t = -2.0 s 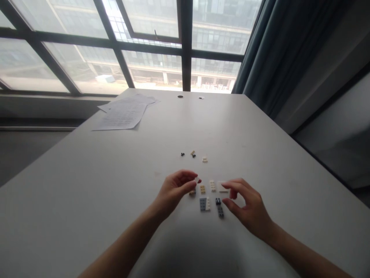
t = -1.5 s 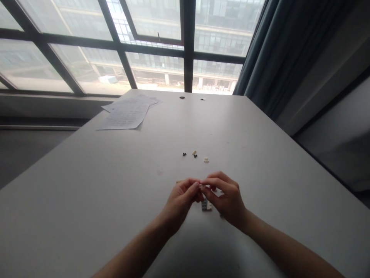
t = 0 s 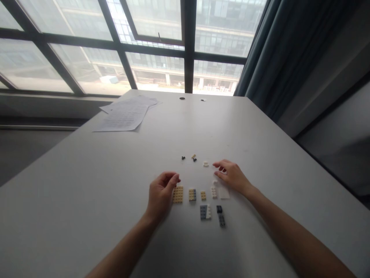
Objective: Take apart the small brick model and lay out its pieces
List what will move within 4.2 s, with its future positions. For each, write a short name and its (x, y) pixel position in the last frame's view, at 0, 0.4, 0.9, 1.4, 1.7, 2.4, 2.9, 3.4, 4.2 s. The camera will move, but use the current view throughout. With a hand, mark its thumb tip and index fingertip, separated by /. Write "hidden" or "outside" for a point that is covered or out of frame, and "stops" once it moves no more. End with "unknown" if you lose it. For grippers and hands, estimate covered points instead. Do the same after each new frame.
curved cream piece: (206, 163) (205, 164) (212, 176) (209, 168) (210, 169) (212, 230) (214, 230) stops
small black pin piece: (183, 158) (183, 158) (183, 158) (183, 158) (183, 158) (183, 158) (183, 158) (183, 158) (182, 167)
left hand: (179, 176)/(178, 179) (178, 178)/(177, 179) (180, 180)/(179, 181) (181, 181)/(180, 182) (181, 181)/(180, 182) (181, 181)/(180, 183) (180, 179)/(179, 179) (182, 161)/(182, 155) (183, 169)/(182, 168)
right hand: (216, 172)/(212, 167) (207, 165)/(205, 164) (216, 170)/(211, 168) (212, 169)/(212, 168) (213, 171)/(209, 168) (212, 234)/(213, 224) (216, 234)/(217, 223) (221, 214)/(219, 210) (192, 164)/(188, 164)

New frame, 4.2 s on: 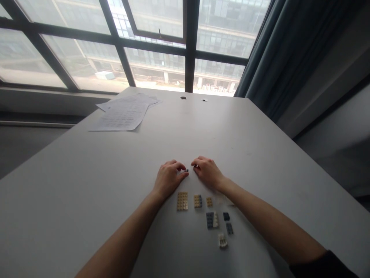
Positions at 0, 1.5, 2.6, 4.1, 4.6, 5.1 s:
right hand: (196, 167)/(191, 167) (201, 172)/(199, 172) (194, 171)/(192, 173) (198, 172)/(195, 171) (196, 173)/(192, 171) (224, 179)/(221, 177)

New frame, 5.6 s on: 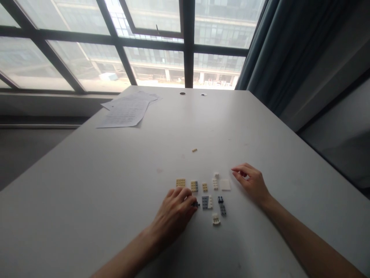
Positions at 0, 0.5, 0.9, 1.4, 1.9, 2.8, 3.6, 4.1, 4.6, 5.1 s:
small round white piece: (216, 175) (216, 175) (216, 175) (216, 175) (216, 175) (216, 175) (216, 175) (216, 175) (217, 173) (241, 163)
thin tan strip: (195, 151) (195, 151) (195, 151) (194, 154) (194, 154) (208, 186) stops
large tan plate: (180, 185) (180, 185) (180, 185) (180, 185) (180, 185) (180, 185) (180, 185) (181, 187) (181, 188) (206, 163)
left hand: (194, 206)/(195, 205) (194, 207)/(198, 201) (191, 155)/(191, 150) (195, 156)/(191, 156) (195, 156)/(196, 154) (209, 189)/(208, 187) (177, 181)/(176, 172) (183, 193)/(186, 181) (184, 193)/(186, 185) (210, 168)/(210, 160)
right hand: (235, 173)/(232, 173) (232, 176)/(230, 176) (232, 175)/(229, 176) (232, 175)/(229, 177) (233, 174)/(230, 176) (233, 174)/(230, 176) (233, 174)/(230, 175) (225, 176)/(222, 172) (217, 175)/(214, 173) (242, 164)/(240, 164)

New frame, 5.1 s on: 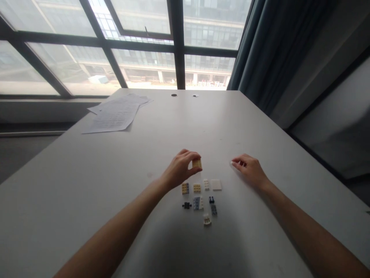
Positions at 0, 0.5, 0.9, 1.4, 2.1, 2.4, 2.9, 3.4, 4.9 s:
large tan plate: (197, 164) (223, 164) stops
tan and gray plate: (185, 188) (185, 188) (185, 188) (185, 188) (185, 187) (201, 180) (228, 177) stops
white studded plate: (206, 185) (206, 185) (206, 185) (206, 185) (206, 185) (206, 185) (206, 185) (206, 185) (250, 190)
smooth white square tile: (216, 185) (216, 185) (216, 185) (216, 185) (216, 184) (229, 179) (242, 174) stops
left hand: (201, 169)/(200, 161) (225, 167)/(226, 160) (226, 168)/(227, 157) (183, 188)/(185, 175) (187, 190)/(190, 184) (202, 184)/(205, 178) (229, 182)/(232, 177) (186, 180)/(186, 170) (240, 199)/(239, 201)
right hand: (232, 163)/(231, 163) (240, 162)/(237, 162) (240, 162)/(237, 161) (228, 180)/(224, 173) (216, 188)/(212, 182) (229, 181)/(225, 176) (242, 177)/(238, 172) (243, 176)/(239, 168) (254, 192)/(250, 187)

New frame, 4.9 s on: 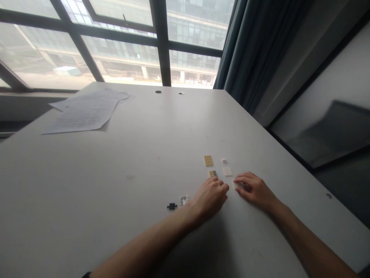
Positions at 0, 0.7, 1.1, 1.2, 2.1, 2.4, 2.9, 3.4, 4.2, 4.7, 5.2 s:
small black pin piece: (171, 206) (171, 206) (171, 206) (171, 206) (171, 207) (171, 206) (189, 208) hidden hidden (224, 203) hidden
small black pin piece: (174, 206) (174, 206) (174, 206) (174, 206) (175, 206) (175, 206) (193, 209) (229, 204) (227, 203) (228, 204) hidden
small dark gray plate: (200, 208) (200, 208) (200, 208) (200, 208) (202, 208) (201, 208) (217, 211) (240, 200) hidden hidden (237, 199)
left hand: (226, 196)/(225, 198) (219, 193)/(220, 194) (215, 190)/(215, 185) (197, 186)/(197, 181) (173, 209)/(177, 205) (173, 208)/(176, 207) (192, 211)/(192, 210) (228, 205)/(225, 206) (224, 204)/(221, 207) (188, 206)/(192, 196) (183, 210)/(190, 207)
right hand: (239, 187)/(235, 183) (227, 192)/(224, 188) (229, 190)/(225, 183) (231, 189)/(227, 183) (205, 213)/(200, 206) (203, 212)/(198, 208) (219, 213)/(213, 211) (241, 201)/(236, 198) (232, 206)/(228, 202) (228, 208)/(222, 202) (204, 206)/(195, 204)

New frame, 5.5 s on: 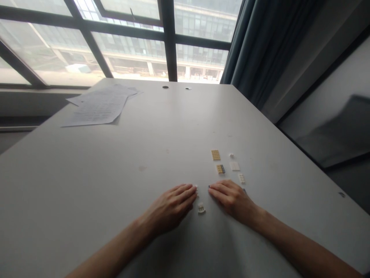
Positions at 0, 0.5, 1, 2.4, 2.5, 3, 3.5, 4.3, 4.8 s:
curved cream piece: (201, 208) (201, 208) (201, 208) (219, 192) stops
gray and white plate: (195, 191) (211, 181) (215, 179) (213, 177) stops
black square brick: (210, 187) (219, 183) hidden (221, 184) stops
left hand: (188, 203)/(199, 197) (206, 190)/(213, 186) (201, 185)/(204, 181) (181, 193)/(183, 194) (175, 195)/(177, 194) (131, 271)/(128, 211) outside/(165, 214) outside/(164, 213) (215, 206)/(214, 166)
right hand: (216, 195)/(207, 193) (223, 191)/(217, 189) (220, 191)/(214, 183) (221, 216)/(216, 204) (224, 216)/(218, 202) (231, 235)/(231, 176) (205, 269)/(183, 216) (202, 263)/(184, 218) (217, 197)/(231, 168)

